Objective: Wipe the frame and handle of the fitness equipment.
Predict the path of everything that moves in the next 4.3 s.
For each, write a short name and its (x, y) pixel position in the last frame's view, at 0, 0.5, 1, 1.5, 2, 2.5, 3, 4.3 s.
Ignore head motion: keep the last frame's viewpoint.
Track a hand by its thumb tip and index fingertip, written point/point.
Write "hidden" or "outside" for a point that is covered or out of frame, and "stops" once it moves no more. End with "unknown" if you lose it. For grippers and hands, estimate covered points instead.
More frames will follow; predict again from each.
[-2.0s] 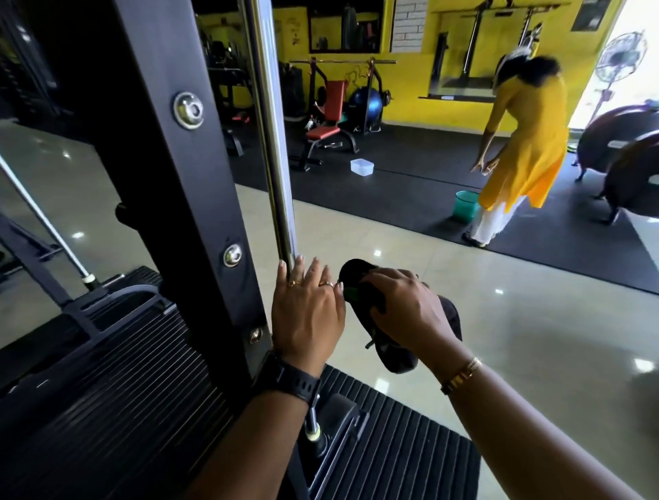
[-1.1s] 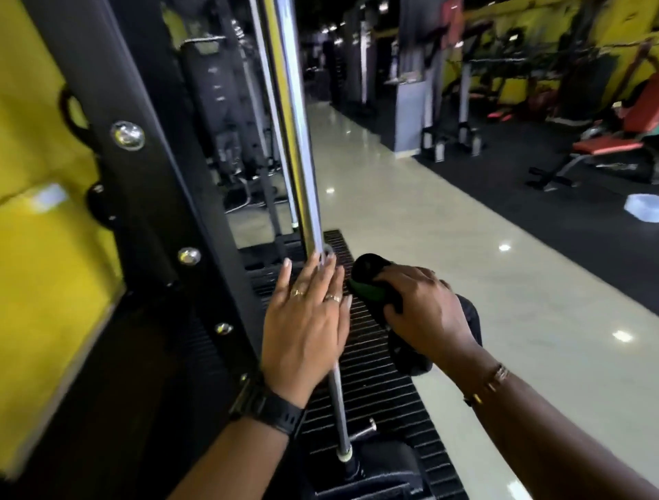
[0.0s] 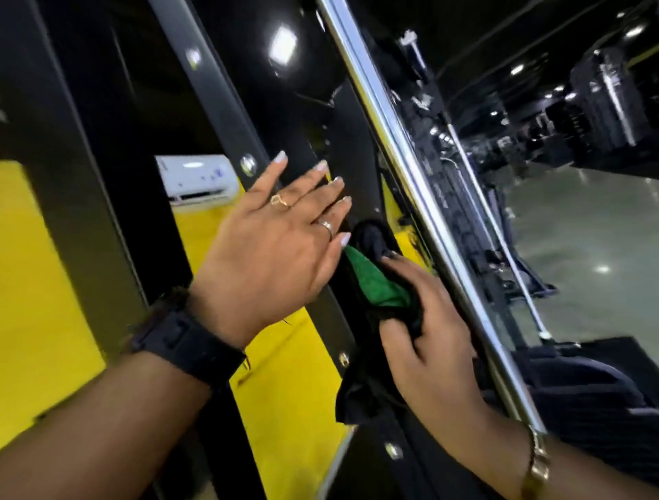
black and green cleaning cloth: (376, 314) (275, 144) (239, 109) (271, 150) (304, 188) (313, 202) (351, 251) (395, 334)
left hand: (341, 226)/(335, 195) (222, 4)/outside outside (221, 35)/(227, 8) (245, 65)/(239, 37) (269, 103)/(266, 86) (290, 142)/(284, 120) (353, 266)/(351, 249)
right hand: (389, 313)/(380, 253) (282, 58)/(285, 34) (209, 1)/outside (253, 67)/(269, 45) (259, 140)/(262, 81) (270, 165)/(274, 111) (305, 240)/(306, 176) (355, 352)/(361, 281)

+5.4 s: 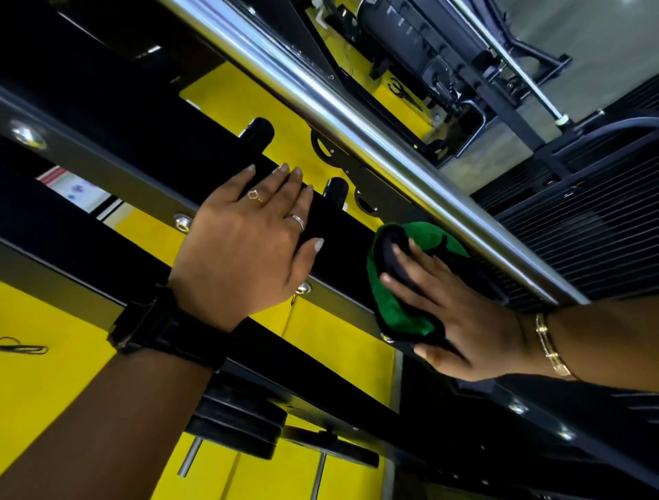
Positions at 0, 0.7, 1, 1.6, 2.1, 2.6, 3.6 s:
black and green cleaning cloth: (424, 289) (485, 325) (480, 326) (492, 336) (508, 339) (506, 337) (533, 379)
left hand: (315, 227)/(297, 184) (367, 260)/(339, 214) (403, 283)/(373, 239) (426, 283)/(395, 225) (428, 286)/(394, 231) (436, 291)/(404, 236) (465, 316)/(447, 262)
right hand: (403, 333)/(380, 265) (470, 371)/(445, 302) (481, 382)/(439, 317) (481, 375)/(458, 304) (478, 366)/(471, 289) (500, 375)/(480, 308) (540, 420)/(508, 358)

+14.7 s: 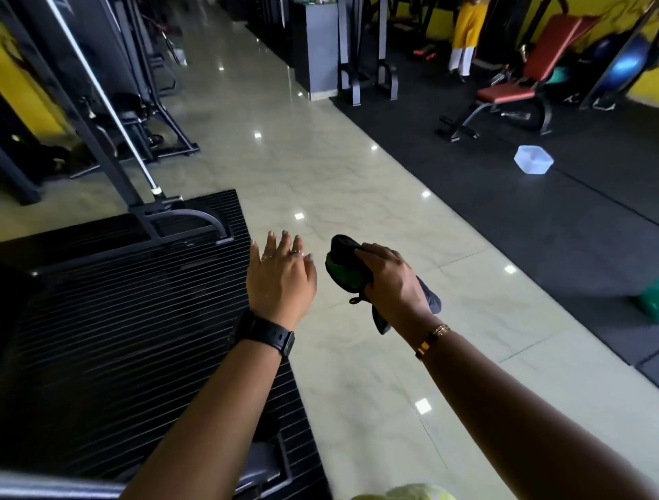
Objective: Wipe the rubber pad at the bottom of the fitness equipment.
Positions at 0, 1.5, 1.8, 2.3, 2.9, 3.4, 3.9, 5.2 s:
black and green cleaning cloth: (373, 280) (177, 154) (127, 147) (42, 169) outside hidden hidden hidden
left hand: (307, 253)/(295, 232) (133, 156)/(108, 154) (81, 153)/(52, 154) (27, 173)/outside outside unknown
right hand: (373, 282)/(357, 248) (186, 164)/(161, 146) (126, 146)/(99, 130) (54, 165)/(12, 155) outside unknown

